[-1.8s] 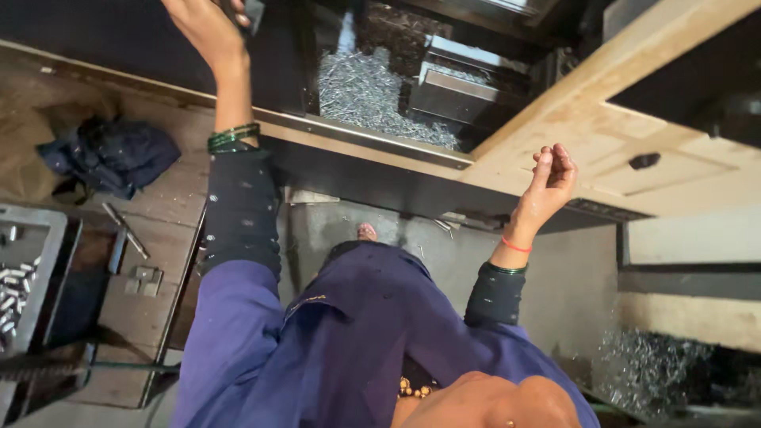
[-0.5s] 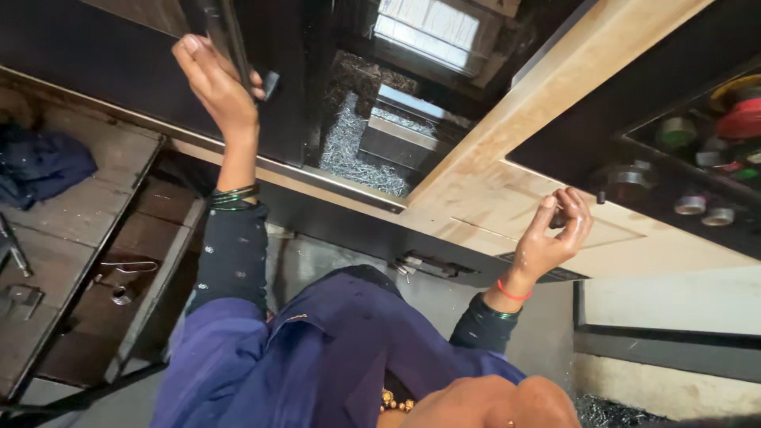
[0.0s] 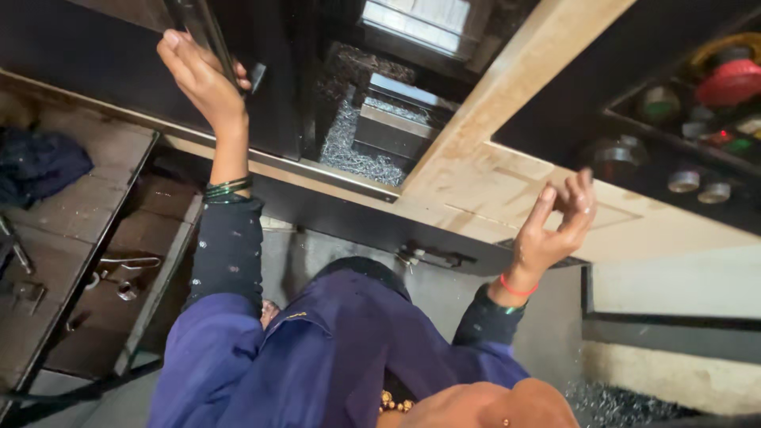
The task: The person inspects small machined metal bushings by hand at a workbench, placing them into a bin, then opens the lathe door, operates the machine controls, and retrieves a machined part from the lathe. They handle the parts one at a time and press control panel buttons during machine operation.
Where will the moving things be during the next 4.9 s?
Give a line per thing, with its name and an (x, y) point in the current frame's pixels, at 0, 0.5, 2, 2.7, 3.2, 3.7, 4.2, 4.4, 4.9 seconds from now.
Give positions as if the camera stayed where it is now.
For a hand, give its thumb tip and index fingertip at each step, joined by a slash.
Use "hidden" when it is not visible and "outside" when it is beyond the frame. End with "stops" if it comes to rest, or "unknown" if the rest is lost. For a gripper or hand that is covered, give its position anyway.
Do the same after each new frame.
black sliding lathe door with window: (143, 59) (222, 56) (258, 49) stops
small machined metal bushing: hidden hidden (304, 154) (72, 240) (46, 248) (36, 251) stops
left hand: (169, 38)/(195, 37) (304, 85)/(316, 87) (317, 161)/(316, 154) (89, 239)/(89, 241) (57, 239)/(24, 239) (157, 183)/(126, 172) (418, 183)/(418, 145) (439, 182)/(422, 171) (444, 178)/(430, 151)
right hand: (552, 189)/(573, 181) (606, 145)/(635, 152) (303, 183)/(291, 174) (341, 124)/(348, 117) (331, 186)/(340, 178) (282, 198)/(280, 188) (318, 223)/(320, 205) (349, 230)/(351, 211) (326, 228)/(322, 211)

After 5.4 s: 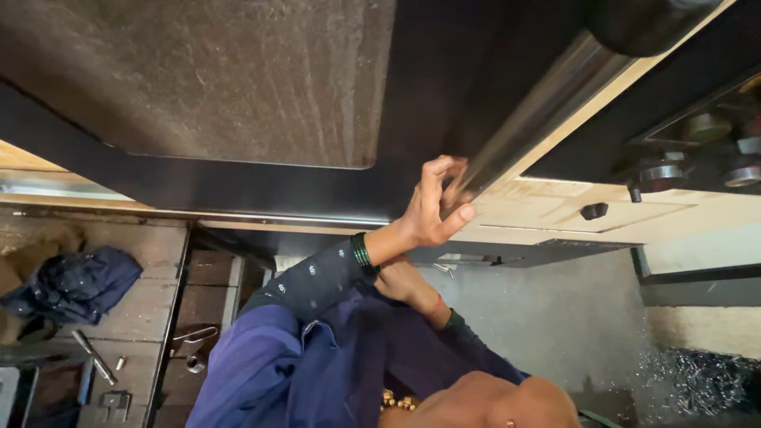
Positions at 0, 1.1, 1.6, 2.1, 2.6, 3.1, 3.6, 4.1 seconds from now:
left hand: (471, 210)/(451, 161) (357, 258)/(332, 254) outside outside outside outside outside outside
right hand: (369, 274)/(365, 257) (321, 274)/(312, 268) outside outside outside outside outside outside

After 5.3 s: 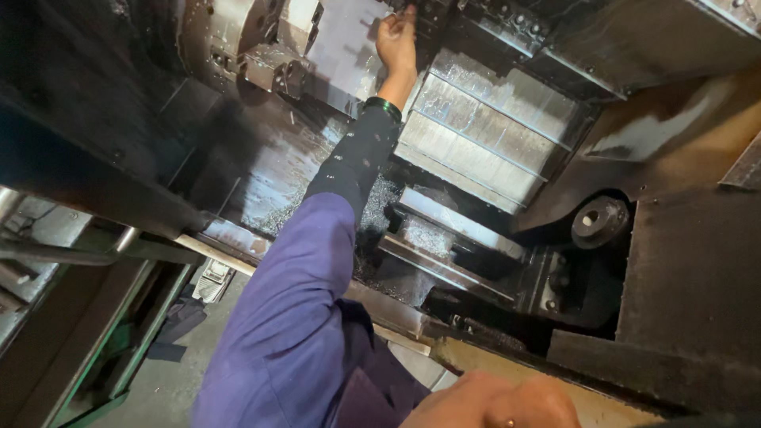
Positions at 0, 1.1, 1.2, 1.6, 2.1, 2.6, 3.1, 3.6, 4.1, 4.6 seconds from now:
small machined metal bushing: hidden (346, 185) (343, 192) (317, 207) (312, 213) (281, 208) (239, 211) outside outside outside
small metal bushing blank: hidden hidden hidden hidden hidden outside outside (348, 331) (327, 221) hidden
left hand: outside (357, 187)/(348, 182) (354, 195)/(345, 189) (332, 206)/(323, 201) (325, 216)/(315, 208) (292, 214)/(281, 204) (253, 216)/(240, 207) outside outside outside
right hand: (495, 383)/(537, 397) outside outside outside outside outside outside (347, 335)/(354, 326) (326, 222)/(331, 210) (312, 39)/(311, 38)

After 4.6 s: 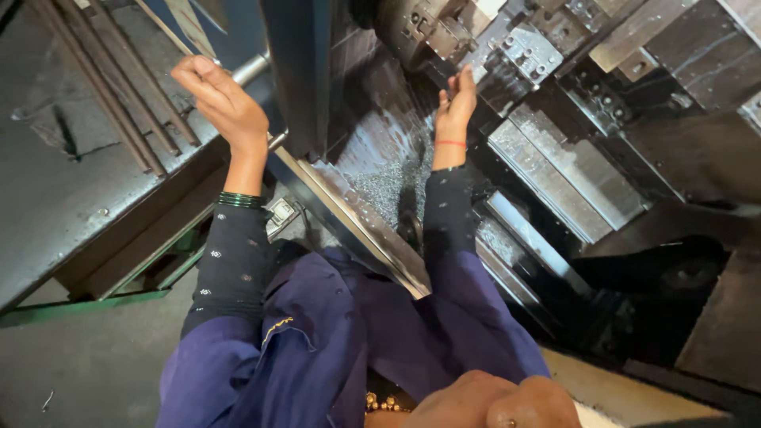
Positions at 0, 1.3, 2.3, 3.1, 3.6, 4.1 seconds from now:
blue sliding lathe door with window: (256, 59) (256, 59) (256, 59) (378, 100) (501, 176) (515, 220)
small machined metal bushing: (216, 62) (227, 64) (230, 61) (349, 177) (532, 366) hidden
left hand: (201, 61)/(207, 59) (211, 65)/(219, 67) (213, 53)/(220, 52) (338, 171)/(348, 167) (529, 353)/(534, 361) (559, 368)/(558, 347)
right hand: (480, 42)/(472, 41) (511, 16)/(491, 22) (497, 47)/(488, 53) outside outside outside

